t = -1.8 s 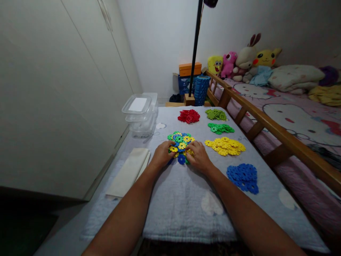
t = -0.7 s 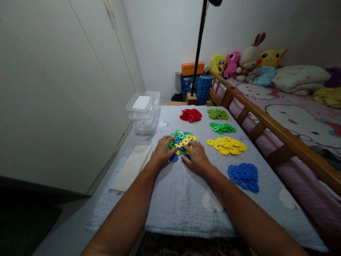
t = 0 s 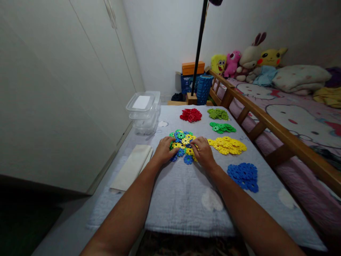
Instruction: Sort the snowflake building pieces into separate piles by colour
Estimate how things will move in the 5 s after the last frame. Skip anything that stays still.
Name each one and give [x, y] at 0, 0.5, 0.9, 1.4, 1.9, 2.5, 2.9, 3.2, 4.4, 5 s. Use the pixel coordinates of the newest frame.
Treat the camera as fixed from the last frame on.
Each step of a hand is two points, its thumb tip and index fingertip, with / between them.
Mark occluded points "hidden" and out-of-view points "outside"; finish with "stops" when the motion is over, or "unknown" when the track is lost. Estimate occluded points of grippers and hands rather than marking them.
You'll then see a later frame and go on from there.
blue snowflake piece: hidden [227, 154] [244, 166] [246, 167] hidden hidden hidden hidden hidden hidden
yellow snowflake piece: hidden hidden hidden hidden hidden hidden [191, 138] [232, 140] hidden hidden
left hand: [178, 149]/[177, 140] [185, 166]/[181, 140] [184, 164]/[181, 140] [184, 163]/[181, 140] [185, 163]/[180, 140] [185, 164]/[179, 136] [185, 164]/[180, 137] [185, 164]/[180, 138] [185, 164]/[179, 136] [184, 160]/[174, 134]
right hand: [191, 144]/[189, 146] [227, 149]/[226, 151] [243, 161]/[243, 164] [250, 165]/[247, 168] [215, 157]/[211, 154] [186, 144]/[183, 141] [196, 138]/[193, 138] [233, 138]/[231, 138] [193, 139]/[191, 138] [178, 135]/[176, 133]

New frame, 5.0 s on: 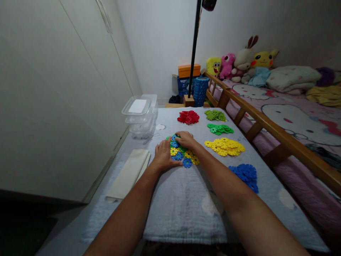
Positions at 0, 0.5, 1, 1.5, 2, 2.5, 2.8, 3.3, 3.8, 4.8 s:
yellow snowflake piece: hidden hidden [194, 153] [194, 150] [218, 143] [216, 144] hidden hidden hidden hidden
yellow snowflake piece: hidden hidden hidden hidden [197, 149] [197, 149] [197, 149] [198, 148] [218, 143] [217, 145]
left hand: [183, 164]/[172, 137] [181, 164]/[173, 138] [169, 170]/[169, 145] [173, 158]/[170, 141] [174, 148]/[170, 140] stops
right hand: [176, 138]/[174, 136] [192, 149]/[189, 140] [195, 160]/[194, 154] [197, 152]/[195, 151] [220, 143]/[220, 141] [218, 144]/[216, 143] [207, 145]/[205, 144] [198, 151]/[195, 146] [221, 141]/[220, 141] [215, 144]/[211, 143]

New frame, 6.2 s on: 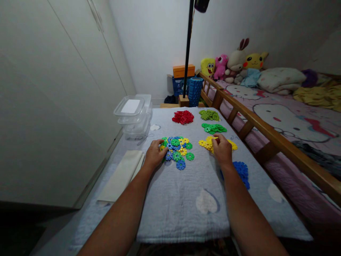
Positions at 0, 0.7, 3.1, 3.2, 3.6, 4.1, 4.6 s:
yellow snowflake piece: [210, 141] [223, 143] hidden hidden hidden hidden hidden
left hand: [167, 148]/[165, 143] [167, 148]/[165, 143] [167, 148]/[165, 143] [167, 148]/[165, 143] [167, 148]/[165, 143] [176, 163]/[170, 140] [179, 170]/[170, 140]
right hand: [214, 139]/[211, 136] [227, 142]/[224, 141] unknown

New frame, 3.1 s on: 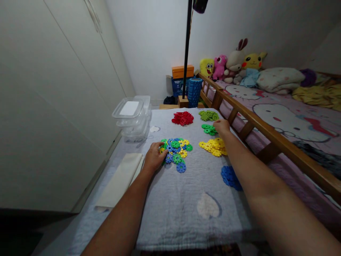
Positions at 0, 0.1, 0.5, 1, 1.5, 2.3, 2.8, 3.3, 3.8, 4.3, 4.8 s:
green snowflake piece: hidden hidden hidden hidden [181, 145] [198, 132] [218, 128] [215, 128] hidden hidden hidden
yellow snowflake piece: hidden hidden hidden hidden hidden [186, 143] [186, 143] [186, 143] [186, 143] [186, 143] [215, 136]
left hand: [167, 150]/[165, 145] [167, 150]/[165, 145] [167, 150]/[165, 145] [177, 166]/[170, 142] [179, 173]/[170, 142] [175, 157]/[169, 140] [173, 154]/[168, 141] unknown

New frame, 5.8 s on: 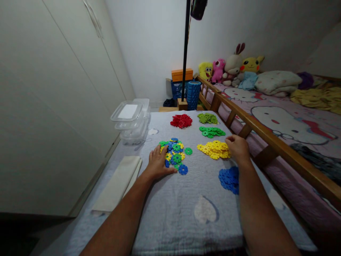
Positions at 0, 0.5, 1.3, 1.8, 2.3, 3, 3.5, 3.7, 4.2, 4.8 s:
green snowflake piece: [189, 151] [188, 152] [216, 127] hidden hidden hidden hidden hidden hidden hidden
blue snowflake piece: [174, 140] [174, 140] [174, 140] [174, 140] [174, 140] [174, 140] [176, 141] [177, 141] [185, 144] [212, 143]
left hand: [175, 170]/[168, 147] [174, 169]/[166, 146] [173, 165]/[166, 144] [173, 166]/[165, 144] [173, 166]/[166, 144] [173, 165]/[168, 145] [169, 161]/[165, 147] [169, 161]/[166, 148] [170, 161]/[167, 149] [169, 158]/[167, 149]
right hand: [225, 141]/[223, 141] [188, 155]/[186, 153] [218, 127]/[217, 129] unknown

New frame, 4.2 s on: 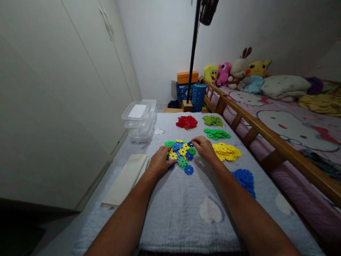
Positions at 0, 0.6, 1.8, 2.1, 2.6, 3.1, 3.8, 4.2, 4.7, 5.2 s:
blue snowflake piece: [191, 144] [217, 145] [233, 173] [231, 173] hidden hidden hidden hidden hidden hidden
dark blue snowflake piece: [189, 156] [189, 156] [189, 156] [189, 156] [189, 156] [189, 155] [192, 158] [221, 160] [239, 173] hidden
right hand: [194, 142]/[190, 144] [222, 143]/[219, 142] [234, 169]/[231, 171] [231, 172]/[228, 171] [193, 161]/[191, 158] [189, 159]/[188, 159] [195, 155]/[192, 156] [223, 156]/[220, 156] [240, 172]/[238, 174] [205, 168]/[203, 167]

